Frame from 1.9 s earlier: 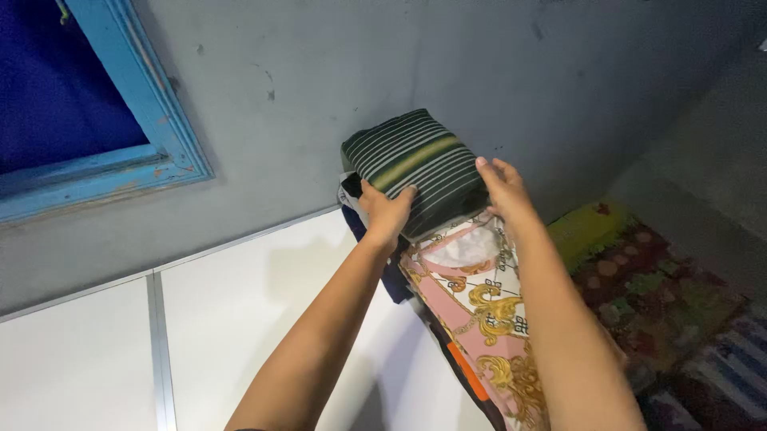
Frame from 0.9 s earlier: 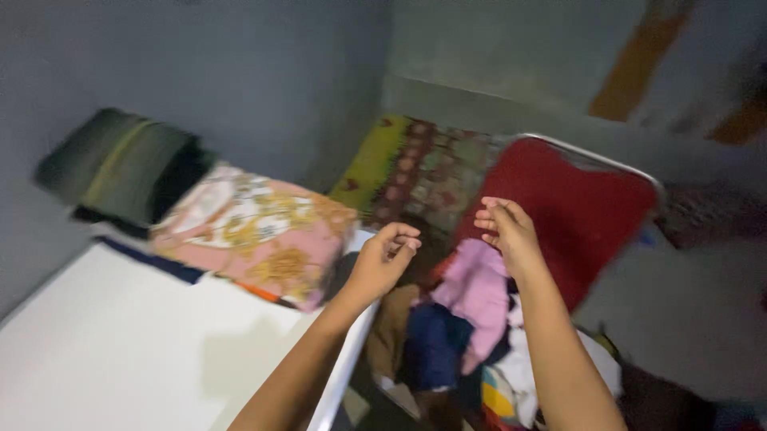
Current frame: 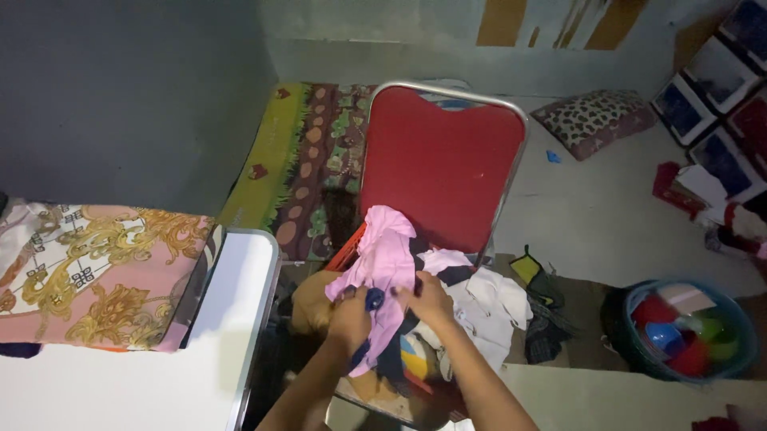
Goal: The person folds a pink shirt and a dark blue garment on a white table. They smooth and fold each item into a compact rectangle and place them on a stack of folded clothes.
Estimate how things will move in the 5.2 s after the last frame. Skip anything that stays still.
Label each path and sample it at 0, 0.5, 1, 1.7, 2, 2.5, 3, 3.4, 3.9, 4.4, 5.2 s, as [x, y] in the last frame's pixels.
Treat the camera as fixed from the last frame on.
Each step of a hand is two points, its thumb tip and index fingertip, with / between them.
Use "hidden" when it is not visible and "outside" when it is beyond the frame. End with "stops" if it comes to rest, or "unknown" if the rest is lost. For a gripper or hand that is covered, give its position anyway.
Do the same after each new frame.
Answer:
pink garment: [386, 266] [421, 259] [439, 210] [437, 215] [393, 240] [291, 296] outside outside outside outside outside
dark blue garment: [369, 314] [384, 270] [380, 260] [355, 309] [355, 309] [355, 309] [355, 309] [355, 309] hidden hidden hidden
left hand: [362, 310]/[364, 291] [368, 263]/[366, 242] [363, 278]/[339, 260] [434, 258]/[388, 194] [408, 251]/[368, 196] [243, 302]/[217, 260] outside outside outside unknown
right hand: [401, 288]/[417, 275] [453, 237]/[448, 233] [504, 180]/[503, 178] [526, 176]/[476, 180] [456, 182]/[425, 189] [347, 200]/[329, 208] [182, 273]/[167, 284] outside outside outside outside

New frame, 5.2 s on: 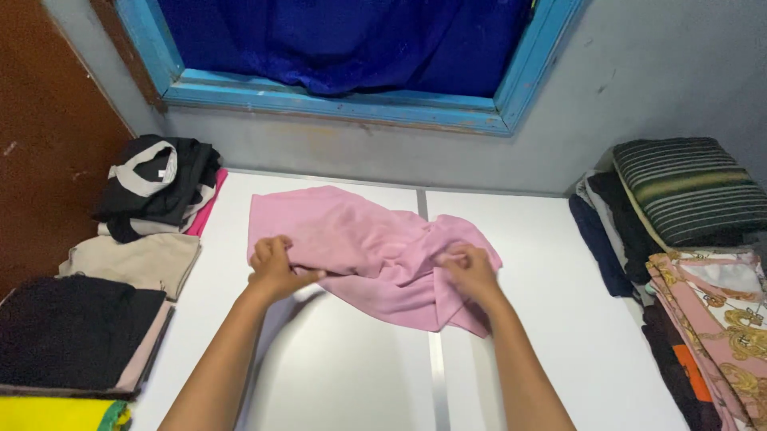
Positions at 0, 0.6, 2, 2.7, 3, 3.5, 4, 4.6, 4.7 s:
pink garment: [378, 255] [376, 267] [379, 257] [366, 257] [354, 257] [357, 254] [379, 174] [420, 201] [419, 185]
left hand: [318, 280]/[290, 248] [264, 272]/[265, 259] [251, 245]/[244, 235] [207, 216]/[207, 219] [186, 198]/[191, 195] [197, 171]/[203, 172] [124, 41]/[114, 47] outside/[158, 10] outside
right hand: [450, 266]/[451, 253] [489, 269]/[490, 266] [505, 281]/[503, 273] [487, 293]/[487, 288] [488, 288]/[477, 282] [490, 287]/[489, 290] [595, 157]/[588, 160] [668, 107]/[660, 117] [695, 99]/[683, 107]

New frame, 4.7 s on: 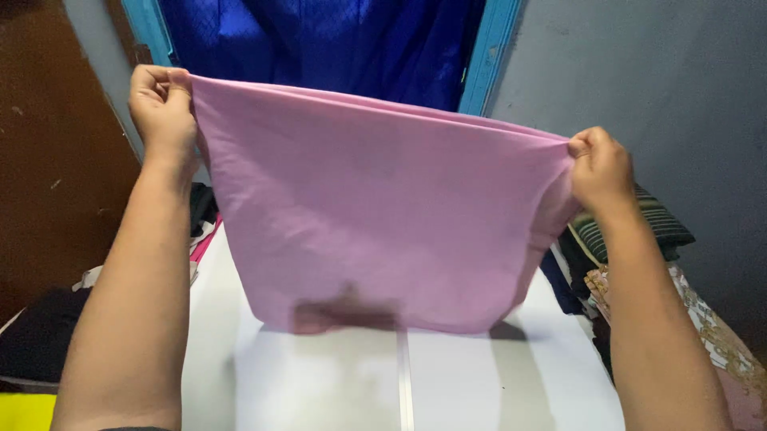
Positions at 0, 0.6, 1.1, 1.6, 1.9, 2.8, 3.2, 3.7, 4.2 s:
pink garment: [378, 210] [399, 223] [399, 144] [392, 274] [396, 294] [392, 191] [393, 147] [390, 255] [398, 182]
left hand: [183, 68]/[180, 80] [213, 77]/[213, 81] [206, 46]/[201, 48] [231, 259]/[225, 259] [245, 288]/[239, 293] [237, 111]/[231, 113] [204, 44]/[199, 54] [231, 92]/[232, 95] [235, 124]/[228, 125]
right hand: [580, 145]/[574, 152] [535, 162]/[550, 144] [567, 111]/[578, 109] [534, 304]/[536, 294] [531, 339]/[532, 332] [575, 181]/[578, 170] [603, 127]/[605, 125] [560, 152]/[561, 149] [566, 170]/[568, 169]

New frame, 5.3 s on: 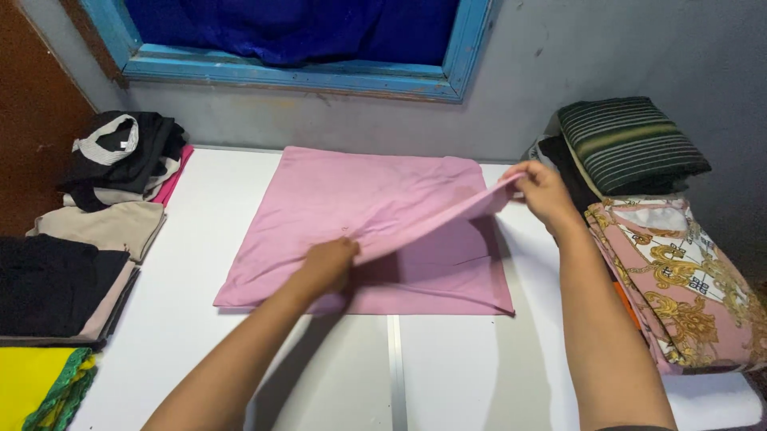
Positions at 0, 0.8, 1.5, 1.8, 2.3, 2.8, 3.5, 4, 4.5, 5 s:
pink garment: [378, 230] [389, 175] [387, 219] [385, 251] [410, 209] [433, 212] [409, 218] [407, 232] [394, 232] [387, 237]
left hand: [350, 267]/[357, 256] [137, 141]/[152, 118] [203, 131]/[206, 125] [366, 157]/[367, 149] [305, 181]/[308, 160] [260, 158]/[263, 144] [291, 128]/[286, 158] [304, 183]/[305, 187] [333, 199]/[330, 194] [333, 226]/[335, 197]
right hand: [515, 183]/[502, 171] [640, 104]/[638, 87] [659, 157]/[663, 129] [424, 166]/[427, 141] [539, 112]/[533, 111] [560, 136]/[558, 133] [507, 172]/[540, 142] [460, 177]/[463, 172] [381, 194]/[382, 189] [371, 206]/[374, 198]

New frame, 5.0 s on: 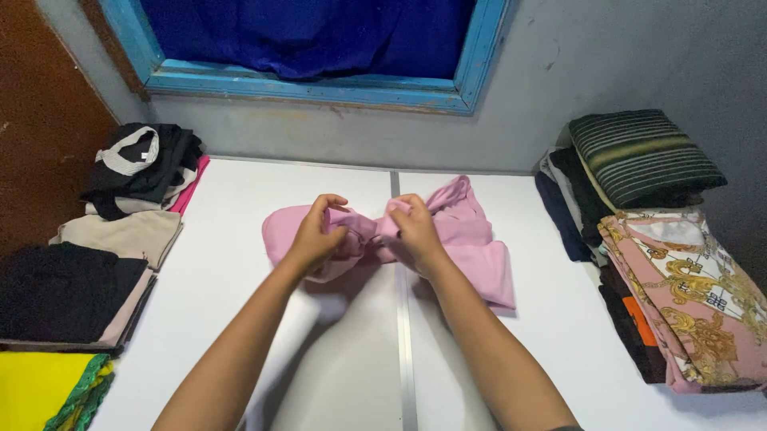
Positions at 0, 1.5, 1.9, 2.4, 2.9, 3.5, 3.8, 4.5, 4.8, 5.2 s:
pink garment: [395, 242] [381, 247] [380, 248] [382, 236] [385, 226] [382, 222] [382, 217] [382, 220] [384, 220] [384, 227]
left hand: [343, 232]/[345, 203] [288, 278]/[302, 270] [371, 256]/[352, 236] [364, 237]/[358, 218] [333, 197]/[331, 198] [306, 175]/[295, 163] [298, 158]/[296, 159] [294, 143]/[294, 145] [298, 167]/[292, 156] [332, 171]/[325, 158]
right hand: [380, 211]/[383, 204] [362, 231]/[356, 229] [366, 212]/[360, 206] [378, 196]/[372, 191] [411, 179]/[406, 173] [418, 176]/[414, 169] [418, 177]/[414, 170] [408, 184]/[403, 176] [410, 185]/[405, 177] [384, 199]/[381, 184]

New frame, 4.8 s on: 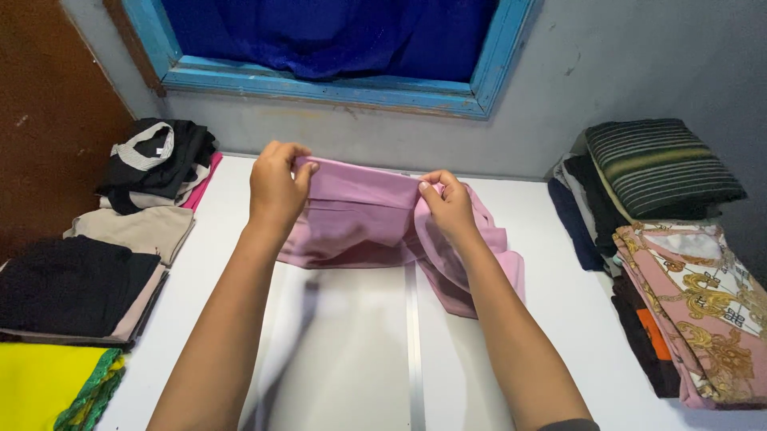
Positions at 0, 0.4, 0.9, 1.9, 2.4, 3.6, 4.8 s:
pink garment: [398, 224] [398, 231] [394, 238] [296, 252] [320, 164] [359, 135] [336, 149]
left hand: [314, 168]/[308, 156] [348, 174]/[341, 160] [373, 206]/[372, 207] [117, 138]/[118, 139] [89, 49]/[93, 51] outside outside
right hand: [425, 190]/[420, 182] [399, 203]/[396, 188] [370, 213]/[375, 205] [422, 259]/[434, 253] [511, 131]/[516, 126] [584, 112]/[567, 92] [558, 130]/[561, 123]

